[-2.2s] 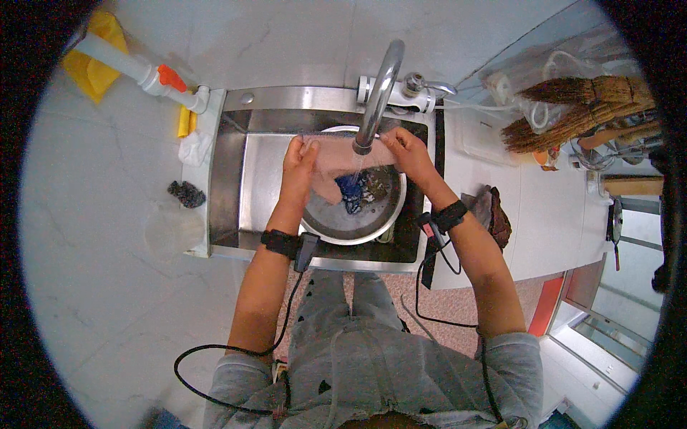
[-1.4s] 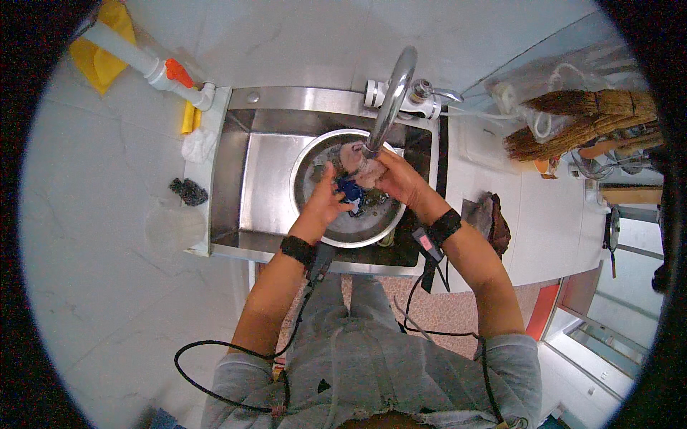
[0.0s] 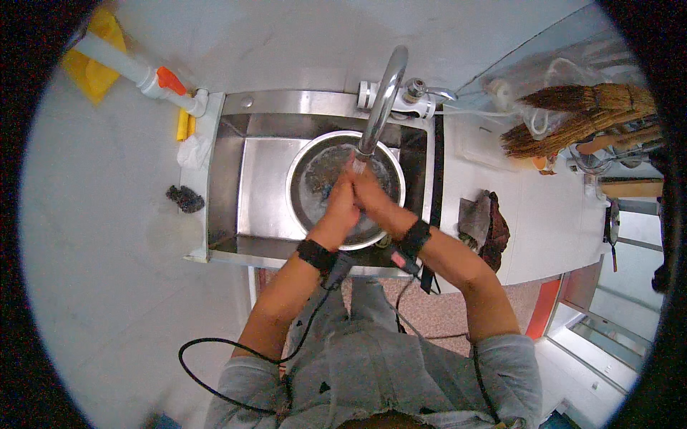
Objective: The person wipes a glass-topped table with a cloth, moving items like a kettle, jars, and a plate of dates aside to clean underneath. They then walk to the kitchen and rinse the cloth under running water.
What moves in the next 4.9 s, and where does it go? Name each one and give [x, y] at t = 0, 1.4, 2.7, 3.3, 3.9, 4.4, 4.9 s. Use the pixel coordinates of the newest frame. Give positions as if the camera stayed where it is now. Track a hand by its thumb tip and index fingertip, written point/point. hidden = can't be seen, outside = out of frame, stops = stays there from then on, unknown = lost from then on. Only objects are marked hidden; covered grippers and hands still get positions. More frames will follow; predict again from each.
pink cleaning cloth: [356, 169] [359, 177] [361, 183] [349, 181] [352, 172] [355, 175] [343, 184]
left hand: [347, 168]/[360, 161] [350, 173]/[362, 168] [349, 162]/[357, 162] [325, 164]/[344, 162] [327, 168]/[340, 165] [320, 168]/[336, 173] [321, 172]/[327, 169]
right hand: [346, 167]/[346, 161] [359, 158]/[358, 152] [363, 156]/[349, 163] [359, 164]/[352, 165] [372, 142]/[358, 156] [368, 144]/[350, 146] [368, 169]/[362, 162]

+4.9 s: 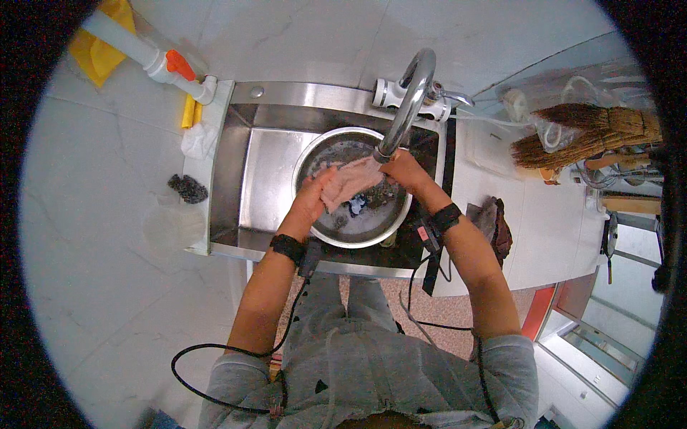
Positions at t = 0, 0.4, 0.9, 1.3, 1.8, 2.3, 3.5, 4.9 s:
pink cleaning cloth: [351, 181] [357, 195] [375, 194] [365, 172] [365, 174] [364, 167] [356, 181] [371, 172]
left hand: [329, 168]/[335, 165] [349, 165]/[360, 165] [361, 165]/[375, 170] [335, 161]/[346, 155] [347, 158]/[359, 154] [336, 155]/[346, 149] [347, 169]/[353, 162] [343, 155]/[354, 157]
right hand: [378, 168]/[372, 160] [349, 168]/[354, 164] [373, 149]/[374, 146] [387, 167]/[384, 165] [385, 166]/[377, 164] [386, 159]/[382, 153] [354, 199]/[353, 178] [390, 157]/[385, 152]

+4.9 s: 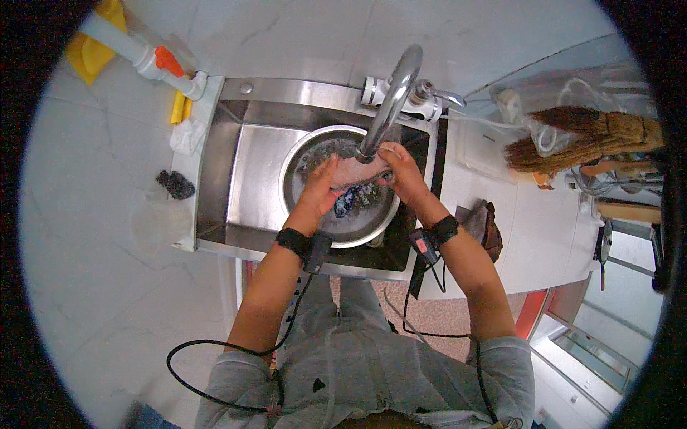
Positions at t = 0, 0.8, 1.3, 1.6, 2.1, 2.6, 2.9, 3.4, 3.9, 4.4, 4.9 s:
pink cleaning cloth: [359, 172] [358, 179] [356, 175] [356, 179] [362, 175] [370, 182] [359, 181] [352, 172] [358, 175] [353, 173] [364, 179]
left hand: [330, 154]/[342, 156] [347, 168]/[359, 174] [350, 166]/[360, 170] [348, 167]/[359, 172] [341, 171]/[343, 160] [341, 173]/[346, 166] [334, 165]/[348, 163] [342, 164]/[359, 167] [354, 172]/[362, 174] [350, 170]/[361, 171] [335, 170]/[345, 166]
right hand: [378, 156]/[373, 152] [352, 165]/[363, 165] [353, 166]/[360, 167] [364, 157]/[365, 159] [379, 164]/[373, 162] [380, 172]/[374, 167] [365, 174]/[362, 167] [346, 174]/[349, 158] [354, 163]/[362, 152] [354, 169]/[356, 163] [384, 153]/[380, 150]

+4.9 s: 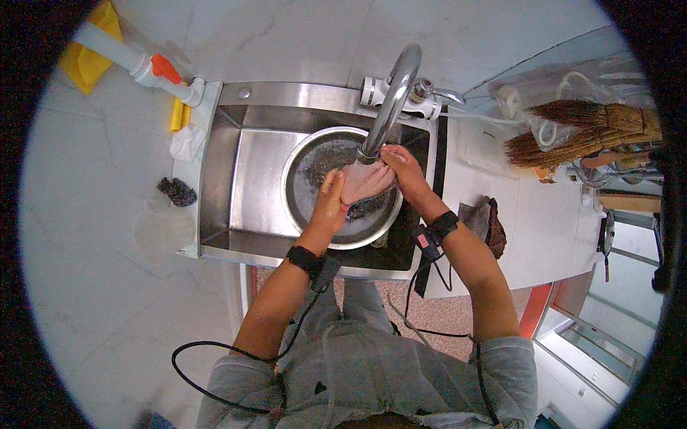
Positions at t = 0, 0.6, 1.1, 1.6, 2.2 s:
pink cleaning cloth: [366, 180] [361, 178] [327, 182] [347, 179] [349, 179]
left hand: [337, 172]/[346, 168] [331, 166]/[343, 159] [285, 169]/[298, 162] [319, 170]/[332, 169] [328, 168]/[341, 163]
right hand: [385, 153]/[381, 150] [378, 153]/[367, 156] [351, 183]/[351, 172] [363, 168]/[358, 156] [351, 181]/[347, 169]

